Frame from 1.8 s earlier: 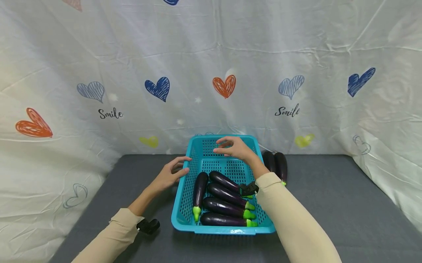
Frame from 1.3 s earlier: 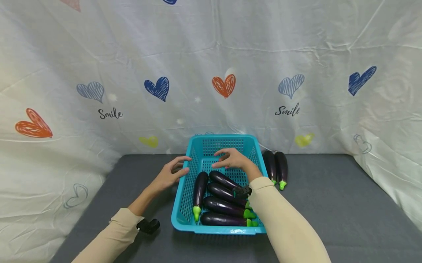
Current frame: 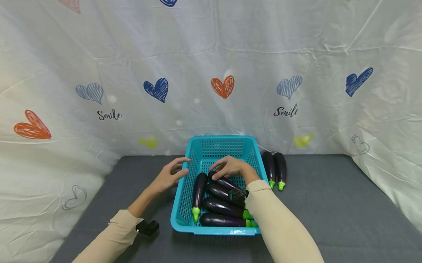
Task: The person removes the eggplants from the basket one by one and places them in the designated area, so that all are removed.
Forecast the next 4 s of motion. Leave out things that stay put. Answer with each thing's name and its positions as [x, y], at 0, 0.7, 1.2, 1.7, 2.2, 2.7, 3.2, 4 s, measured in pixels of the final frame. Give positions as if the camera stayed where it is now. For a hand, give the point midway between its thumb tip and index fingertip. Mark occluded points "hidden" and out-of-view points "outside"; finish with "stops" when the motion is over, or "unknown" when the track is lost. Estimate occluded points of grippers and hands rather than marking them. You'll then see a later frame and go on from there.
purple eggplant with green stem: [225, 183] [223, 180] [221, 177] [220, 168] [218, 158] [226, 146] [234, 145] [248, 143]
right hand: [209, 175] [208, 169] [209, 164] [212, 156] [213, 147] [220, 138] [229, 137] [248, 134]

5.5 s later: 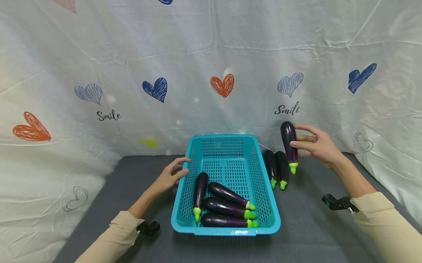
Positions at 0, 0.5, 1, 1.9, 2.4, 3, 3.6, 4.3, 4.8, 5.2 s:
purple eggplant with green stem: [290, 145] [297, 149] [296, 161] [292, 166] stops
right hand: [292, 135] [300, 141] [301, 152] [296, 159] [302, 154] [290, 145] [272, 146] [254, 154] [240, 163] [229, 171]

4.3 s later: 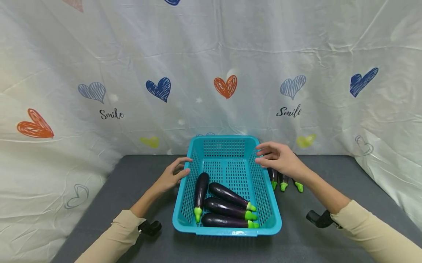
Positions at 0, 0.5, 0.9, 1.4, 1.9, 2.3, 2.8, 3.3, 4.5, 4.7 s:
purple eggplant with green stem: [229, 196] [229, 196] [229, 196] [229, 196] [229, 196] [229, 196] [230, 195] [230, 194] [235, 172] [238, 170]
right hand: [256, 155] [242, 164] [231, 172] [222, 179] [218, 185] [216, 187] [215, 189] [215, 184] [227, 155] [230, 151]

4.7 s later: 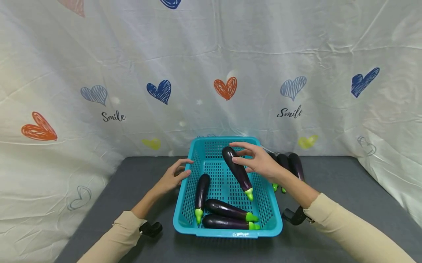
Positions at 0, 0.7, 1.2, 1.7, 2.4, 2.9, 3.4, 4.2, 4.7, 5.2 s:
purple eggplant with green stem: [238, 171] [245, 163] [256, 159] [270, 157] [294, 162] [309, 166] [316, 168] [310, 171] [309, 172] [305, 171]
right hand: [230, 152] [241, 147] [254, 142] [270, 139] [292, 147] [308, 151] [315, 155] [309, 158] stops

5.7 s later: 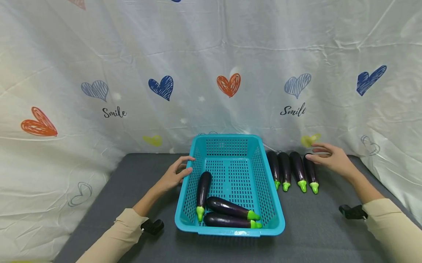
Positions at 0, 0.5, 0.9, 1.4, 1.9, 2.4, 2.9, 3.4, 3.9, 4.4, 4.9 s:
right hand: [309, 150] [294, 147] [279, 150] [268, 157] [259, 165] [249, 175] [234, 185] [220, 197] [214, 201] stops

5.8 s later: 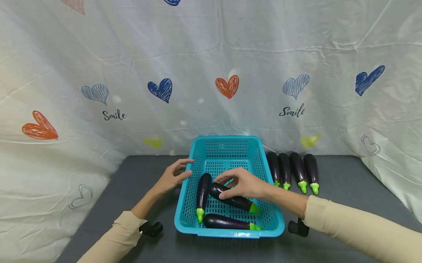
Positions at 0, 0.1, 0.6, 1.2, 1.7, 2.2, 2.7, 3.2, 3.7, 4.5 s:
purple eggplant with green stem: [233, 199] [233, 196] [238, 182] [252, 170] [269, 158] [288, 159] [300, 165] [309, 168] [323, 169] [329, 169]
right hand: [216, 189] [216, 186] [225, 169] [244, 153] [264, 139] [285, 136] [300, 145] [309, 152] [322, 154] [328, 155]

